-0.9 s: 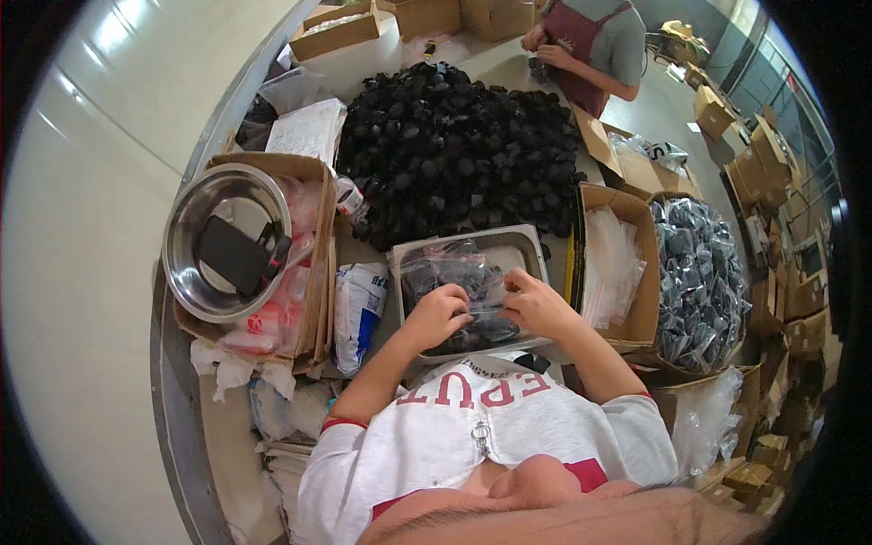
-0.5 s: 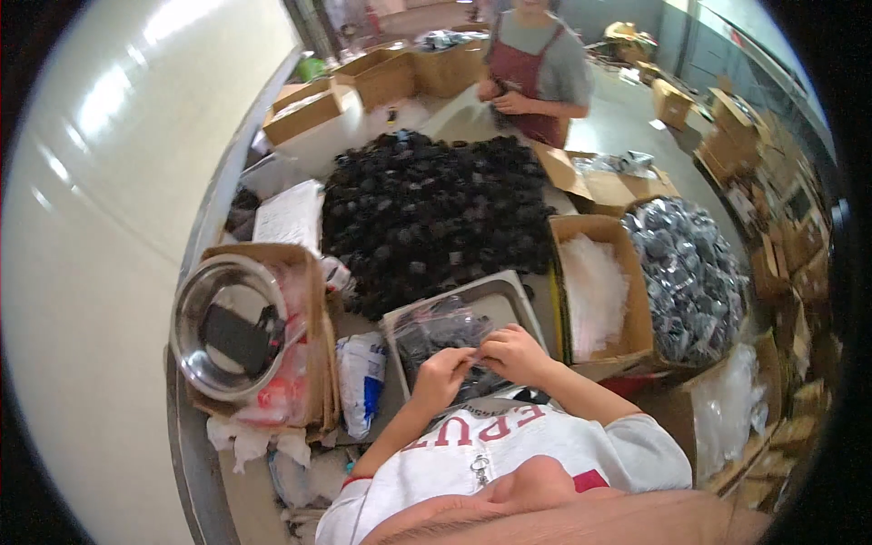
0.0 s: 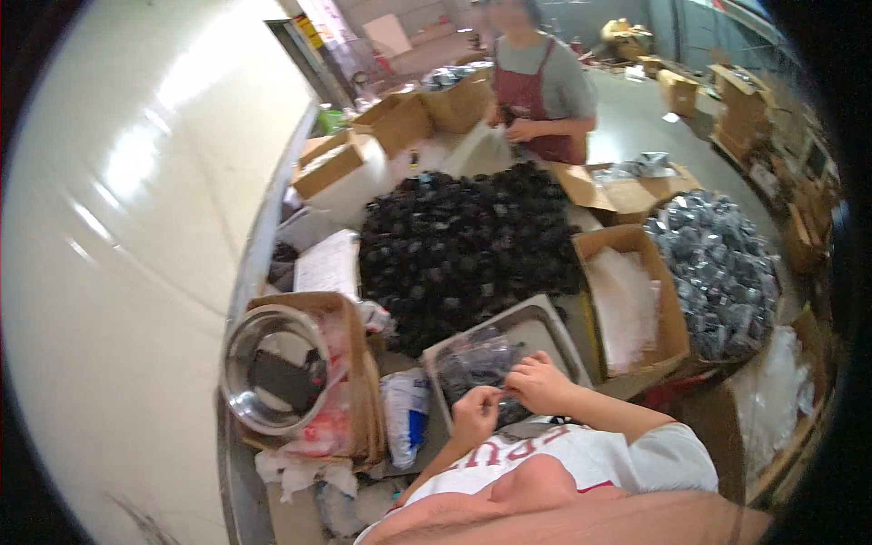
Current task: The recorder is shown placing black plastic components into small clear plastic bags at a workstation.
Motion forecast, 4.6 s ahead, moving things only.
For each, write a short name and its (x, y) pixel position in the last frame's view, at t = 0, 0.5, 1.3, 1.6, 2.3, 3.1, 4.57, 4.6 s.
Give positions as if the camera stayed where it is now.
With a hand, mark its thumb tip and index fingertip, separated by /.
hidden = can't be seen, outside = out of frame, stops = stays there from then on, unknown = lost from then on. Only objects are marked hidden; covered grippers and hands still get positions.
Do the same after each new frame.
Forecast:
clear zip bag of black parts: (505, 405) (516, 404) (464, 359) stops
small clear zip bag: hidden hidden (619, 302) (625, 308) (496, 362) (501, 386) (503, 370) (503, 370)
left hand: (500, 396)/(496, 396) (506, 401)/(505, 398) (480, 376)/(470, 362) (507, 402)/(497, 377) (510, 380)/(525, 377) (525, 396)/(521, 395) (504, 378)/(504, 356) (503, 378)/(504, 354)
right hand: (512, 395)/(513, 388) (521, 400)/(520, 393) (617, 335)/(627, 325) (632, 316)/(632, 313) (524, 392)/(521, 384) (532, 384)/(525, 382) (511, 350)/(501, 325) (513, 352)/(504, 331)

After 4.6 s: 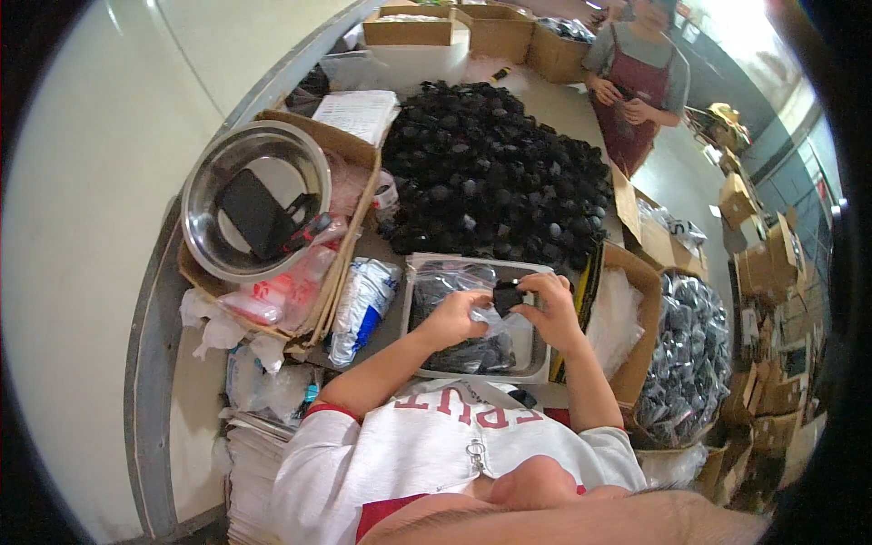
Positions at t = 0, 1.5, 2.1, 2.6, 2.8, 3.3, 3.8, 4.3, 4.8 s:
small clear zip bag: (490, 320) (499, 316) (486, 327) (488, 324) (492, 327) (501, 353) (484, 367) (441, 272) (454, 284)
black plastic component: hidden (551, 294) (487, 309) (488, 312) (485, 319) hidden hidden hidden hidden
left hand: (487, 328)/(498, 305) (490, 323)/(508, 296) (483, 327)/(503, 297) (488, 329)/(505, 297) (483, 325)/(499, 295) (482, 347)/(493, 341) (488, 356)/(470, 351) (435, 273)/(425, 266) (439, 326)/(439, 295)
right hand: (512, 310)/(518, 286) (557, 294)/(561, 278) (498, 321)/(494, 311) (501, 323)/(497, 320) (498, 322)/(501, 317) (515, 357)/(518, 348) (495, 359)/(497, 351) (593, 338)/(602, 332) (589, 358)/(603, 346)

